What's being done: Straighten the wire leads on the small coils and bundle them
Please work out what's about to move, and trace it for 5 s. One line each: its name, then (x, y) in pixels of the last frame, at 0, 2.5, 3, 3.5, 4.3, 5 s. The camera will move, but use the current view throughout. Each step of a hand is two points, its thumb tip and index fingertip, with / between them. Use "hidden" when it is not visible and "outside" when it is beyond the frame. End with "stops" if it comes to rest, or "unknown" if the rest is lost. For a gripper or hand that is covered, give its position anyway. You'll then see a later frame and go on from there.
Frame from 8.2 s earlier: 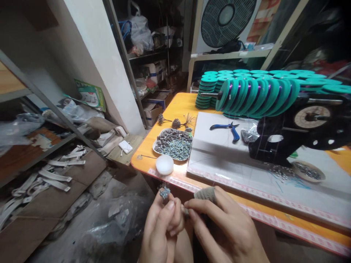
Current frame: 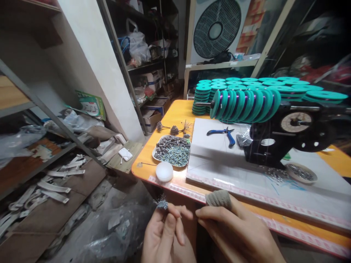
small bundle of light blue coils: (162, 205) hidden hidden (151, 173) hidden hidden
right hand: (208, 218)/(197, 220) (189, 191)/(174, 186) unknown

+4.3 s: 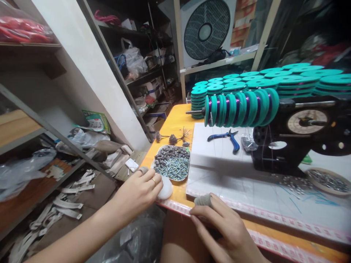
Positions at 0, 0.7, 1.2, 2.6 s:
left hand: (157, 185)/(159, 184) (164, 190)/(163, 187) (166, 191)/(164, 187) (154, 189)/(160, 182)

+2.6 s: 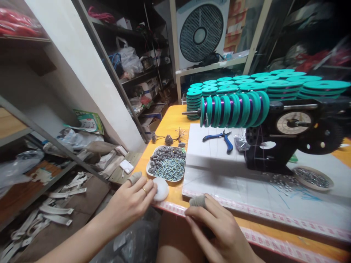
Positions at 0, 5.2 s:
large bundle of dark gray coils: (154, 137) (163, 228)
left hand: (150, 190)/(155, 184) (171, 228)/(175, 237)
right hand: (196, 214)/(186, 218) (191, 225)/(185, 230)

